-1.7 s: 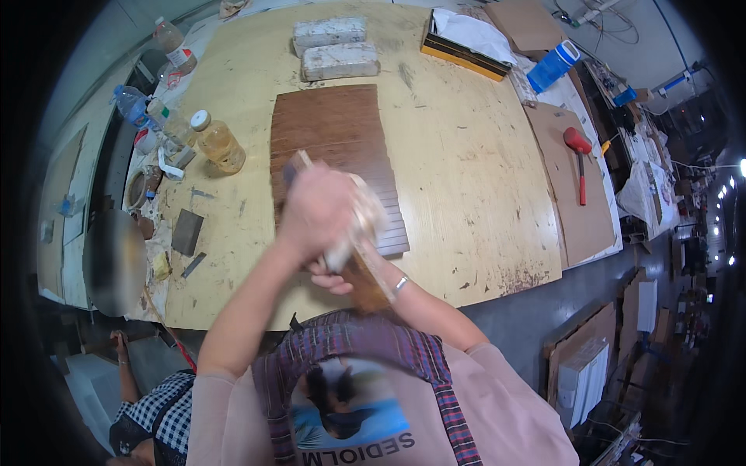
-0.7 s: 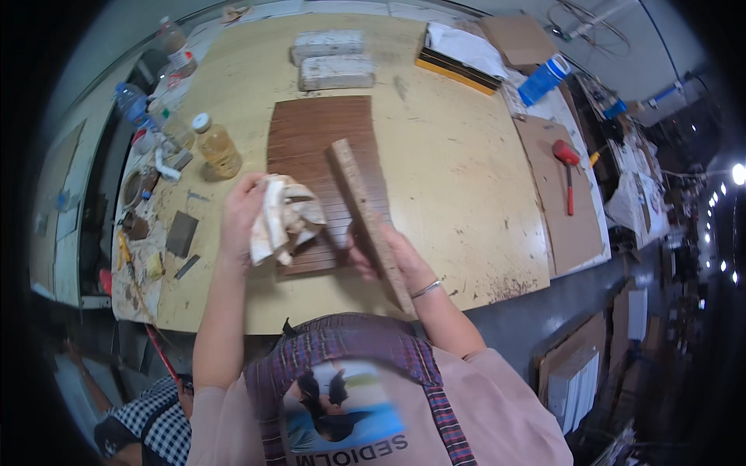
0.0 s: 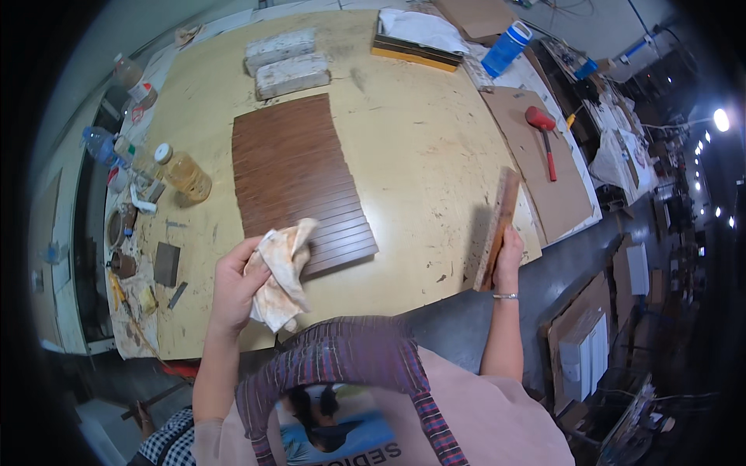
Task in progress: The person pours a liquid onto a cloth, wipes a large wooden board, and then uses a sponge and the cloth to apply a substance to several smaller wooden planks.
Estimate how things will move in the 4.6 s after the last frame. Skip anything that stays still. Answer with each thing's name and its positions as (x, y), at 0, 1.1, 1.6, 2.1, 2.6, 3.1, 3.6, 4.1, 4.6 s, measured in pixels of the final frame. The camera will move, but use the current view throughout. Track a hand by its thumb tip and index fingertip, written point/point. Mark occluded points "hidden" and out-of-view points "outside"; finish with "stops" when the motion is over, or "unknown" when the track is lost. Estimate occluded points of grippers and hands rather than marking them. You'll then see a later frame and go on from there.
stained white cloth: (281, 274) (384, 147) (460, 209) (285, 237) (201, 271) stops
small brown wooden plank: (498, 230) (527, 314) (518, 276) (422, 221) stops
small dark brown wooden plank: hidden hidden hidden hidden (317, 270) (327, 269) (330, 272) (280, 241) (317, 182)
yellow sponge: (147, 299) (147, 299) (147, 299) (147, 299) (147, 299) (147, 301) (237, 258) (219, 243) (278, 267)
left hand: (267, 262)/(270, 239) (376, 145)/(368, 145) (443, 202)/(454, 193) (269, 250)/(264, 230) (192, 286)/(182, 276) (154, 304)/(140, 305) (224, 266)/(230, 250) (232, 265)/(215, 226) (282, 300)/(271, 271)
right hand: (507, 227)/(497, 234) (535, 309)/(521, 314) (530, 273)/(518, 276) (429, 220)/(436, 217) (350, 250)/(350, 237) (346, 270)/(338, 259) (354, 277)/(358, 268) (284, 237)/(280, 218) (320, 178)/(331, 163)

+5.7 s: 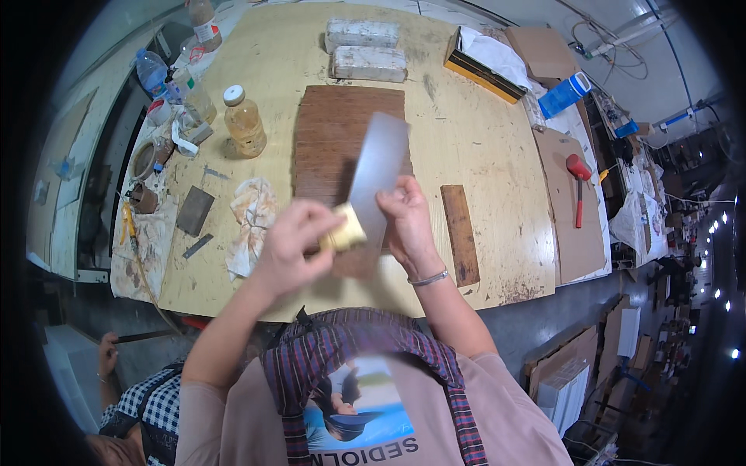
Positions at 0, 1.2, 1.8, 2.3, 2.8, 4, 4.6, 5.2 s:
small dark brown wooden plank: (374, 192) (358, 229) (371, 218) (386, 197) (362, 220) (409, 179) (401, 179) (345, 220)
yellow sponge: (343, 230) (304, 156) (324, 192) (366, 214) (393, 239) (381, 256) (358, 247) (309, 191)
left hand: (319, 234)/(332, 205) (288, 177)/(290, 149) (307, 200)/(312, 170) (336, 235)/(346, 199) (366, 233)/(395, 208) (362, 266)/(377, 239) (334, 267)/(344, 241) (302, 209)/(308, 177)
right hand: (379, 192)/(388, 184) (375, 245)/(375, 225) (368, 197)/(347, 208) (382, 176)/(358, 179) (358, 202)/(331, 213) (443, 154)/(393, 144) (434, 155)/(387, 148) (360, 187)/(322, 206)

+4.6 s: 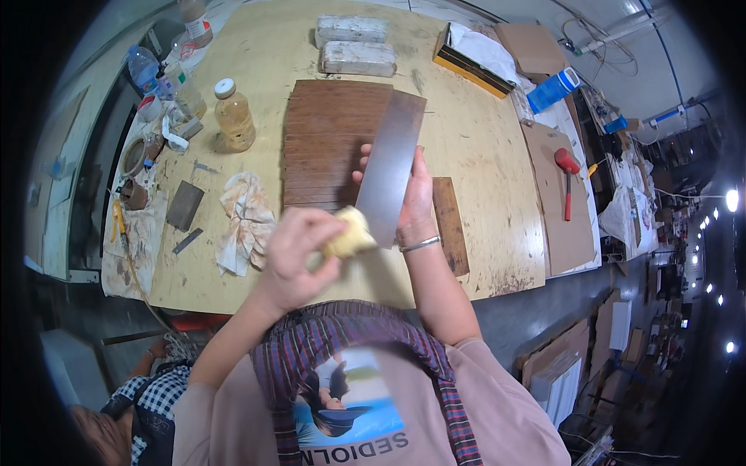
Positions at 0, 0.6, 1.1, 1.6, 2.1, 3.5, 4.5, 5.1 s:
stained white cloth: (245, 221) (245, 221) (245, 221) (243, 217) (306, 247) (303, 235) (287, 205) (287, 205)
small dark brown wooden plank: (389, 169) (333, 210) (332, 209) (339, 203) (406, 173) (372, 179) (384, 278) (364, 283)
yellow sponge: (347, 233) (302, 178) (163, 226) stops
thin metal scraper blade: (188, 240) (188, 240) (188, 240) (188, 240) (188, 240) (188, 240) (188, 240) (232, 261)
left hand: (323, 257)/(333, 230) (292, 198)/(297, 167) (167, 232)/(155, 218) (249, 212)/(256, 183) (295, 262)/(309, 244) (322, 210)/(321, 208) (213, 270)/(206, 254) (226, 277)/(223, 267)
right hand: (423, 145)/(375, 139) (349, 177)/(311, 197) (353, 182)/(313, 199) (362, 174)/(321, 187) (440, 154)/(393, 154) (414, 166)/(396, 151) (394, 277)/(388, 272) (373, 302)/(378, 311)

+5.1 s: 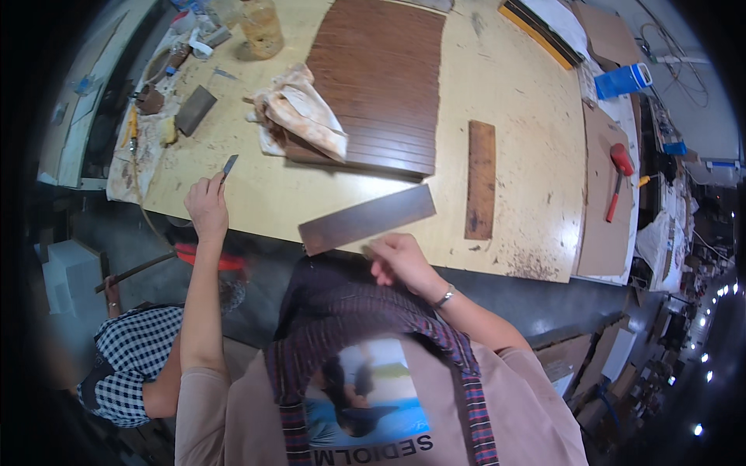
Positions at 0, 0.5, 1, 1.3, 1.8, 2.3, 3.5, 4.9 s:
thin metal scraper blade: (227, 169) (264, 224) (304, 230) (308, 258) (308, 238) (313, 247) (308, 221) (267, 167)
left hand: (222, 187)/(221, 177) (255, 235)/(255, 221) (297, 231)/(301, 225) (297, 248)/(304, 244) (297, 237)/(301, 233) (303, 235)/(304, 233) (296, 226)/(298, 220) (313, 241)/(300, 220)
right hand: (371, 243)/(376, 256) (331, 224)/(340, 212) (345, 215)/(344, 209) (347, 216)/(345, 209) (348, 213)/(346, 207) (348, 209)/(351, 202) stops

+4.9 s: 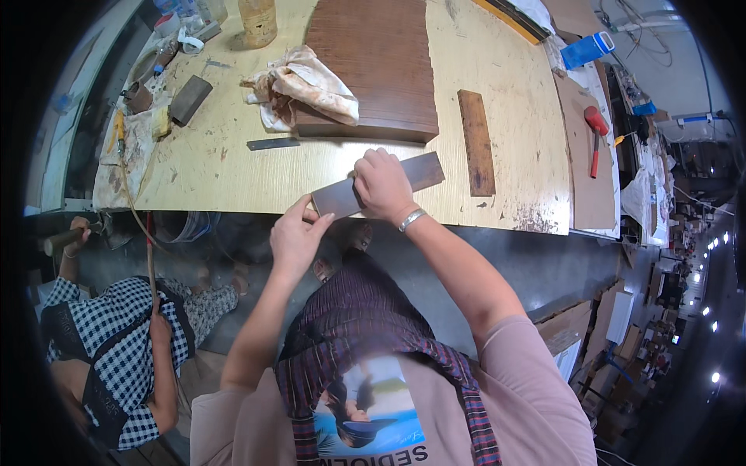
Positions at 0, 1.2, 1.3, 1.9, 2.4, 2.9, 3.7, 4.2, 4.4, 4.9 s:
small dark brown wooden plank: (378, 186) (407, 136) (404, 127) (324, 52) (376, 29) (395, 27) (448, 36) (449, 40) stops
yellow sponge: (161, 122) (161, 122) (161, 122) (161, 122) (167, 130) (288, 67) (386, 101) (387, 82) (327, 34) (386, 116)
left hand: (324, 217)/(308, 199) (349, 141)/(358, 124) (343, 139)/(350, 119) (283, 122)/(289, 106) (174, 135)/(159, 127) (304, 113)/(286, 70) (370, 143)/(388, 96) (361, 126)/(382, 82) (320, 79)/(316, 35) (363, 159)/(389, 130)
right hand: (358, 177)/(362, 174) (385, 124)/(395, 128) (378, 117)/(388, 118) (345, 80)/(342, 89) (364, 53)/(359, 39) (395, 31)/(370, 28) (438, 40)/(411, 32) (442, 43)/(417, 36) (439, 43)/(415, 37) (448, 41)/(423, 34)

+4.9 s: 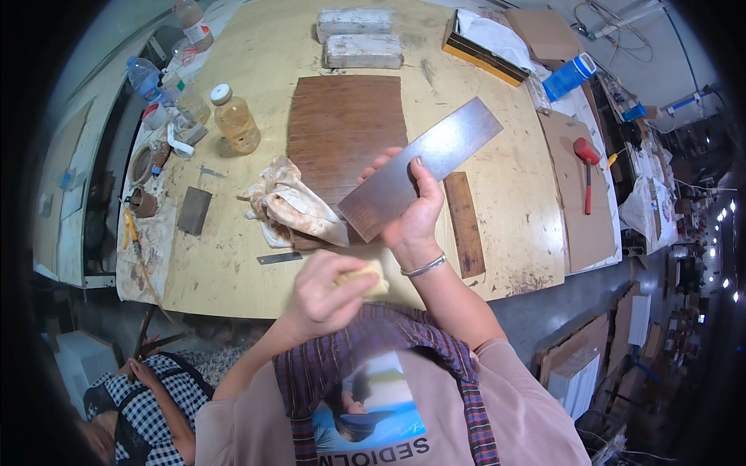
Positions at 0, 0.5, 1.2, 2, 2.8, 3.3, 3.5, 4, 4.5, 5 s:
stained white cloth: (291, 205) (291, 205) (291, 205) (275, 174) (228, 248) (225, 243) (225, 243) (219, 244) (291, 252) (214, 229)
small dark brown wooden plank: (420, 169) (396, 172) (293, 216) (323, 252) (440, 213) (438, 224) stops
small brown wooden plank: hidden hidden hidden hidden (313, 244) (313, 244) (312, 244) (309, 248) (314, 256) (293, 235)
yellow sponge: (364, 277) (285, 201) (133, 248) stops
left hand: (354, 292)/(370, 277) (313, 221)/(298, 186) (235, 224)/(223, 207) (269, 193)/(263, 167) (214, 231)/(216, 218) (212, 228)/(213, 215) (210, 228)/(210, 214) (200, 230)/(202, 218) (266, 253)/(269, 237) (209, 229)/(205, 209)
right hand: (417, 159)/(393, 154) (399, 163)/(370, 158) (304, 240)/(291, 246) (340, 209)/(316, 250) (427, 229)/(458, 220) (349, 256)/(351, 240) (348, 257)/(347, 246) (342, 257)/(341, 242) (340, 264)/(333, 255) (347, 253)/(341, 236)

